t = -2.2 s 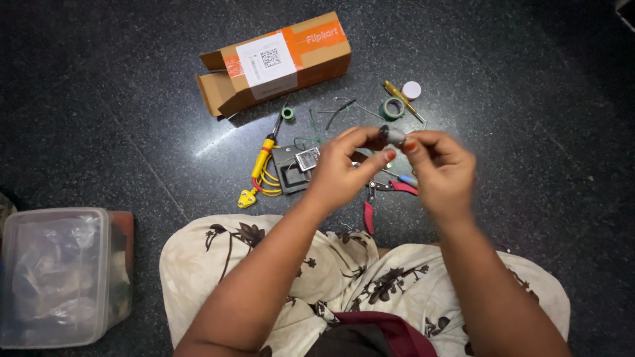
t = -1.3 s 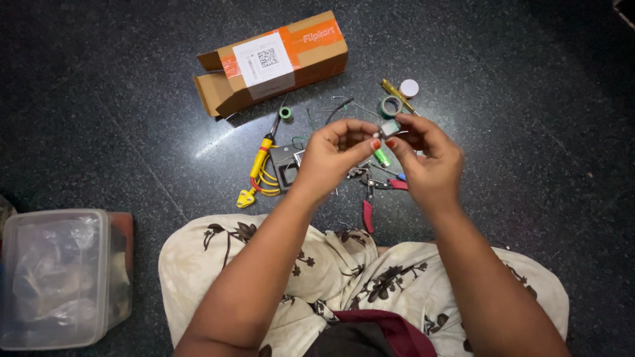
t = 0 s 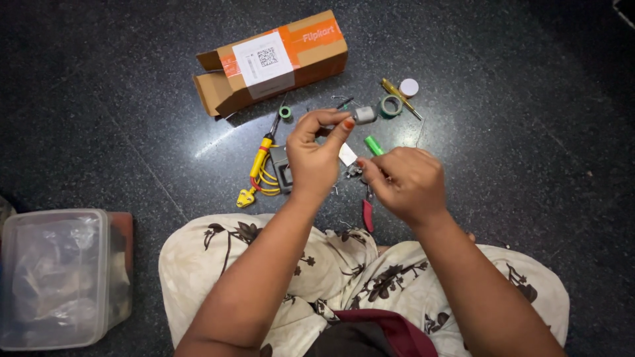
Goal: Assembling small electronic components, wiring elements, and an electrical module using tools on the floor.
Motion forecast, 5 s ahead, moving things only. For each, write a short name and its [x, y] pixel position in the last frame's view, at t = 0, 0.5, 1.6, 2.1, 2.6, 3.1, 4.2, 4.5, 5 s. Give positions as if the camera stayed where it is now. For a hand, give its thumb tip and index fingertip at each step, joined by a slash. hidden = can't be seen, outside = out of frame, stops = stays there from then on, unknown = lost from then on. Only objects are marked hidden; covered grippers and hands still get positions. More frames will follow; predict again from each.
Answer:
small silver DC motor: [364, 115] [365, 117] [387, 134] [365, 122] [356, 120] [363, 113] [364, 122] [367, 122] [369, 125]
blue-handled screwdriver: [403, 178] [403, 178] [403, 178] [403, 178] [403, 178] [458, 117] [443, 165] [441, 163] [453, 162]
left hand: [351, 123]/[346, 118] [352, 122]/[349, 118] [371, 134]/[370, 130] [351, 123]/[349, 120] [339, 114]/[342, 116] [351, 118]/[357, 99] [350, 117]/[358, 108] [351, 117]/[359, 110] [356, 123]/[358, 118]
right hand: [361, 161]/[372, 150] [358, 159]/[373, 132] [388, 145]/[390, 124] [409, 139]/[415, 121] [415, 179]/[415, 173] [453, 124]/[468, 109] [423, 170]/[433, 157] [418, 170]/[431, 157] [427, 167]/[435, 158]

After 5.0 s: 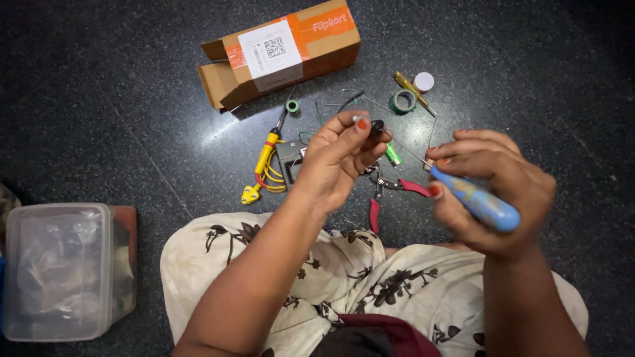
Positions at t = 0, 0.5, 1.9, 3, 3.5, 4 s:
small silver DC motor: [375, 128] [367, 127] [370, 128] [366, 127] [355, 121] [362, 117]
blue-handled screwdriver: [468, 195] [465, 192] [462, 189] [474, 163] [461, 165] [439, 178]
left hand: [361, 125]/[363, 120] [357, 120]/[350, 129] [358, 125]/[351, 132] [356, 129]/[349, 129] [344, 118]/[335, 125] [356, 123]/[346, 124]
right hand: [436, 179]/[445, 169] [432, 176]/[443, 167] [431, 178]/[436, 163] [442, 161]/[444, 149] [428, 162]/[435, 146] [413, 170]/[421, 156]

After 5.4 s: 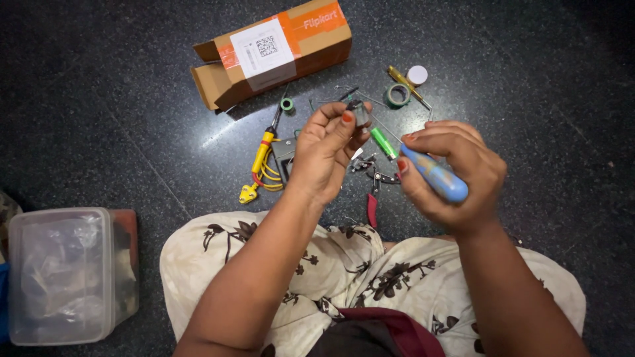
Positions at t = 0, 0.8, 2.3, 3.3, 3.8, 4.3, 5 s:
small silver DC motor: [358, 112] [355, 113] [362, 117] [359, 123] [347, 146] stops
blue-handled screwdriver: [430, 170] [437, 168] [423, 184] [411, 189] [368, 181] [389, 187] [427, 178]
left hand: [347, 117]/[346, 110] [344, 113]/[356, 97] [350, 116]/[363, 103] [348, 121]/[356, 109] [347, 133]/[348, 126] [334, 140]/[333, 128] [341, 146]/[340, 131]
right hand: [407, 160]/[412, 147] [400, 151]/[411, 140] [391, 161]/[398, 152] [387, 171]/[393, 156] [362, 178]/[357, 164] [372, 188]/[380, 177] [413, 178]/[423, 169]

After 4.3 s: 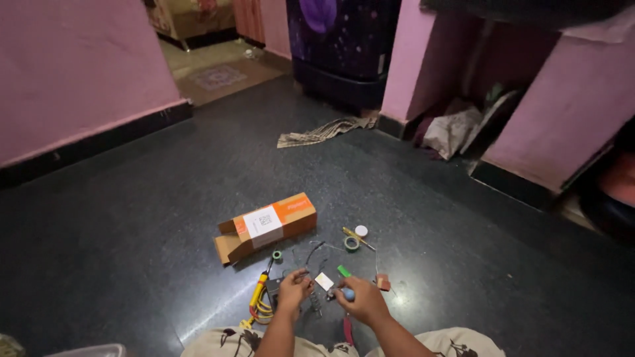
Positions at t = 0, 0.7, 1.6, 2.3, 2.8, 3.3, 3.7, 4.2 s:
small silver DC motor: [316, 277] [315, 275] [318, 258] [320, 288] [363, 276] [367, 273] stops
blue-handled screwdriver: [347, 294] [369, 281] [362, 271] [413, 241] [408, 241] [412, 238] [411, 240] [407, 245]
left hand: [308, 278]/[307, 270] [313, 275]/[311, 265] [316, 260]/[318, 250] [327, 295]/[321, 281] [366, 282]/[365, 270] [379, 281]/[381, 277] [358, 279]/[357, 275] [335, 296]/[334, 293]
right hand: [335, 294]/[341, 288] [360, 281]/[366, 276] [353, 270]/[357, 264] [412, 238]/[420, 234] [408, 240]/[412, 231] [412, 237]/[414, 229] [411, 239]/[413, 232] [406, 245]/[408, 235]

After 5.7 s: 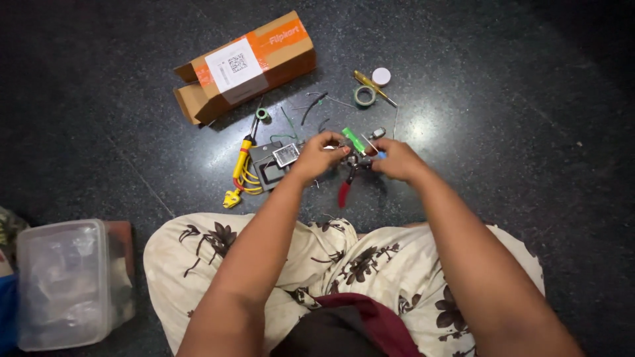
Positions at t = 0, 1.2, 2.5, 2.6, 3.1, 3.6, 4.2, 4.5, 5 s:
blue-handled screwdriver: [381, 155] hidden hidden hidden hidden hidden [405, 114] [398, 113] [395, 116]
red-handled wire stripper: [358, 175] [374, 170] stops
bunch of small metal components: [343, 148] [304, 133] [324, 128] [324, 128] [324, 126] [323, 125] [315, 145] [335, 163] [335, 176]
thin black flat piece: [365, 167] [368, 137] [375, 126] [376, 125] [376, 125] [377, 124] [375, 153] stops
left hand: [347, 150]/[346, 142] [295, 116]/[311, 115] [316, 125]/[330, 106] [318, 125]/[332, 106] [316, 125]/[330, 105] [320, 126]/[330, 105] [321, 139]/[322, 132] [336, 169]/[338, 160] [330, 172]/[337, 151]
right hand: [374, 164]/[369, 152] [362, 147]/[352, 128] [372, 132]/[361, 120] [373, 131]/[361, 119] [377, 133]/[364, 121] [379, 131]/[366, 120] [404, 116]/[404, 104] [398, 116]/[397, 106] [396, 121]/[394, 107]

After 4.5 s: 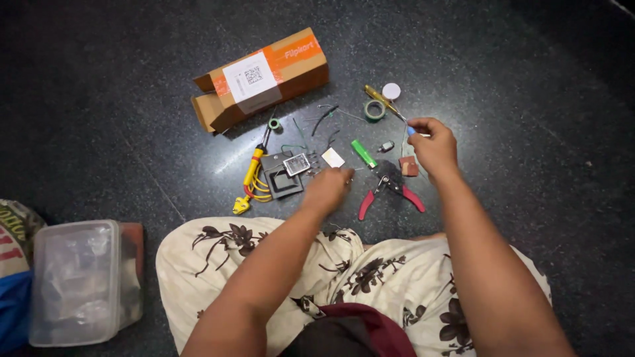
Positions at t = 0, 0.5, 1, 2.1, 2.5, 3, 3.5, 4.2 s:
small white rectangular plate: [332, 159] [332, 159] [335, 161] [344, 208] [344, 208] hidden hidden hidden
small silver-framed rectangular module: [297, 165] [297, 165] [297, 165] [297, 165] [297, 165] [297, 165] [297, 165] [320, 147]
left hand: [347, 184]/[349, 175] [341, 188]/[348, 167] [332, 163]/[336, 158] [354, 183]/[352, 172] [361, 168]/[365, 155] [376, 156]/[382, 152] [350, 216]/[356, 185] [330, 155]/[320, 137]

